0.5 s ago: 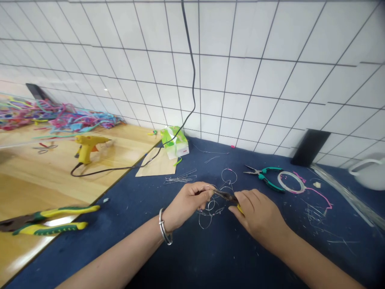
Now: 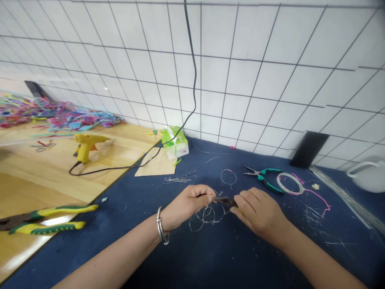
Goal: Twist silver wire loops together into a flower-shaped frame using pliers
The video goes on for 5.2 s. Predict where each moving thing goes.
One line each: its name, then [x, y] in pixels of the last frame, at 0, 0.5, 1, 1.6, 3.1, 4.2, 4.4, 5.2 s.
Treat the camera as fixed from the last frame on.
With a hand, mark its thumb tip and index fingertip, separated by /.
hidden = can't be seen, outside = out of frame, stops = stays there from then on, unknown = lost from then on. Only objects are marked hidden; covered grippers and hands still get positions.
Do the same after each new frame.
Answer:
silver wire flower frame: [208, 214] [204, 225] [208, 211] [210, 205] [201, 236] [211, 206] [211, 206] [208, 210]
small yellow-handled needle-nose pliers: [232, 202] [230, 209] [236, 199] [233, 203] [227, 218] [232, 203] stops
left hand: [215, 197]/[215, 203] [215, 208]/[215, 215] [212, 195]/[213, 200] [212, 192]/[212, 197] [211, 221]/[211, 228] [212, 191]/[212, 195] [212, 192]/[212, 195] [212, 195]/[214, 201]
right hand: [237, 210]/[235, 200] [238, 212]/[234, 205] [241, 203]/[239, 197] [235, 207]/[233, 200] [237, 214]/[231, 213] [232, 208]/[233, 202] [233, 206]/[233, 200] [235, 205]/[234, 198]

